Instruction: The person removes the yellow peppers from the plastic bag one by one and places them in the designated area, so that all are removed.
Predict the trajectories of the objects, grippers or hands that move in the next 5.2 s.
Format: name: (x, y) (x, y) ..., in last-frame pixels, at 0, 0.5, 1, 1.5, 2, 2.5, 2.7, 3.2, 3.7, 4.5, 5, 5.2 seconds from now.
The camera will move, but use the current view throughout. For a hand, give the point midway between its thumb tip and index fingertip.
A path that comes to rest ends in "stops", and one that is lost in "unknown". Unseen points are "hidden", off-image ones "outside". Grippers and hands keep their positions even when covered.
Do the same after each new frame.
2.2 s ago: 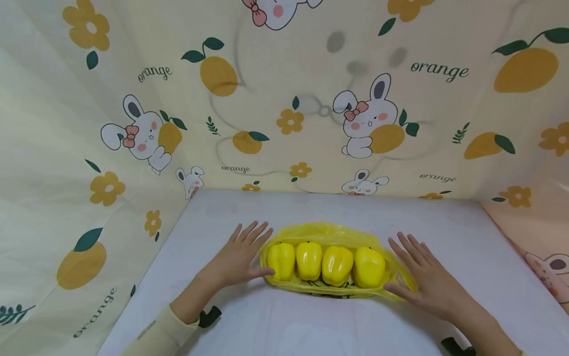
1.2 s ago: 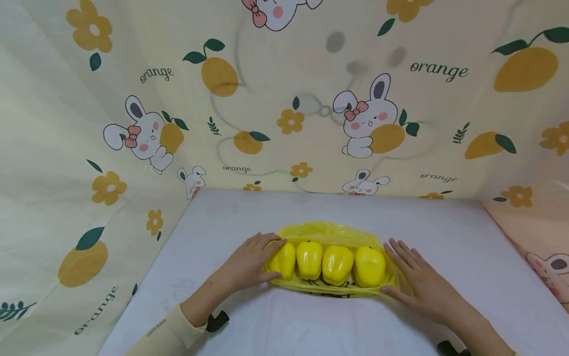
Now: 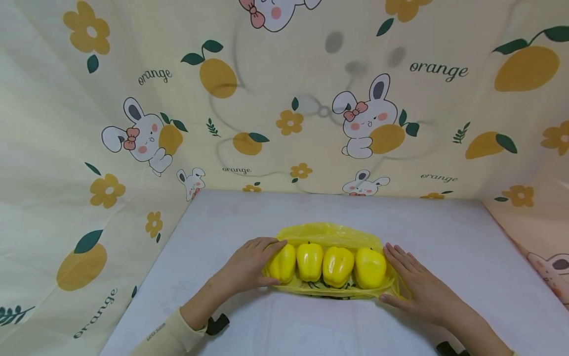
yellow bell pepper: (283, 261) (281, 260) (279, 256) (272, 240) (264, 227) (264, 218) (267, 216) (271, 214) stops
left hand: (289, 263) (287, 262) (284, 257) (276, 241) (269, 227) (269, 218) (271, 216) (276, 214) (279, 214) (280, 215) (289, 225) (291, 229)

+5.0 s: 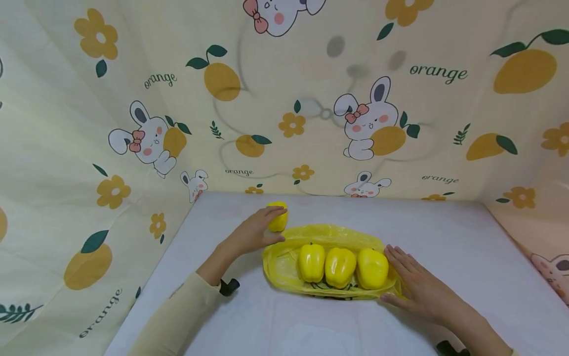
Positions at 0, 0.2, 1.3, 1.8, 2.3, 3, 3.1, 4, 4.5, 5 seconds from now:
yellow bell pepper: (311, 263) (311, 263) (311, 263) (311, 263) (312, 262) (312, 261) (312, 261) (304, 253) (289, 239) (275, 226)
left hand: (291, 225) (293, 230) (314, 257) unknown

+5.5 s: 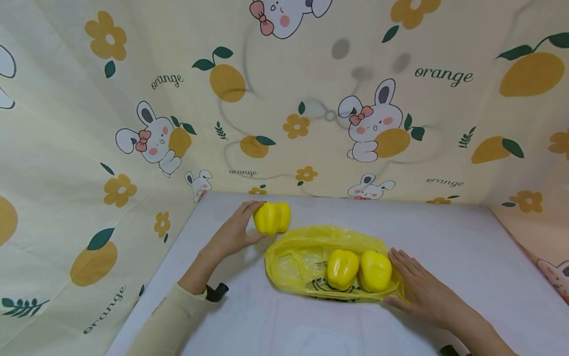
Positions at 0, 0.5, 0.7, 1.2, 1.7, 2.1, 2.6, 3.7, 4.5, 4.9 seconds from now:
yellow bell pepper: (266, 220) (257, 214) stops
left hand: (270, 220) (261, 214) (259, 213) (258, 213) (260, 214) (263, 214) (263, 214) (279, 217) (310, 237) (324, 248)

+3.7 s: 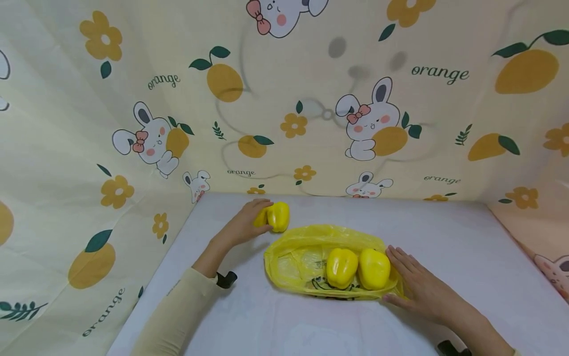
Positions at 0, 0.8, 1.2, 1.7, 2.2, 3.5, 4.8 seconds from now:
yellow bell pepper: (341, 268) (341, 268) (341, 268) (341, 268) (341, 268) (339, 268) (309, 242)
left hand: (278, 216) (309, 236) (323, 246) (335, 260) (340, 264) (343, 265) (310, 242)

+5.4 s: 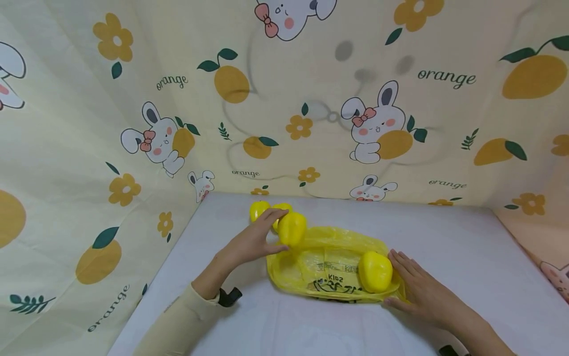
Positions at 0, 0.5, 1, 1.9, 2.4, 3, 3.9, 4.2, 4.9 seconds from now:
yellow bell pepper: (292, 229) (274, 219) (256, 208) (238, 205) (237, 208) (239, 211) stops
left hand: (293, 231) (276, 219) (257, 209) (240, 205) (239, 209) (241, 211) (241, 212) (243, 212) (270, 215)

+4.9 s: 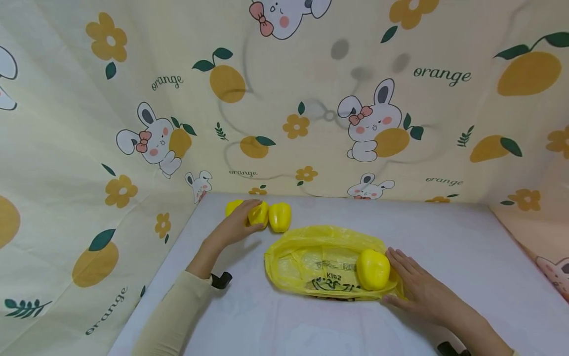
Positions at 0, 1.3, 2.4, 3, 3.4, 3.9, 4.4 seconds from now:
yellow bell pepper: (373, 269) (373, 269) (373, 269) (373, 269) (371, 270) (369, 268) (360, 260)
left hand: (268, 214) (322, 239) (359, 261) (370, 267) (372, 267) (371, 266) (363, 259)

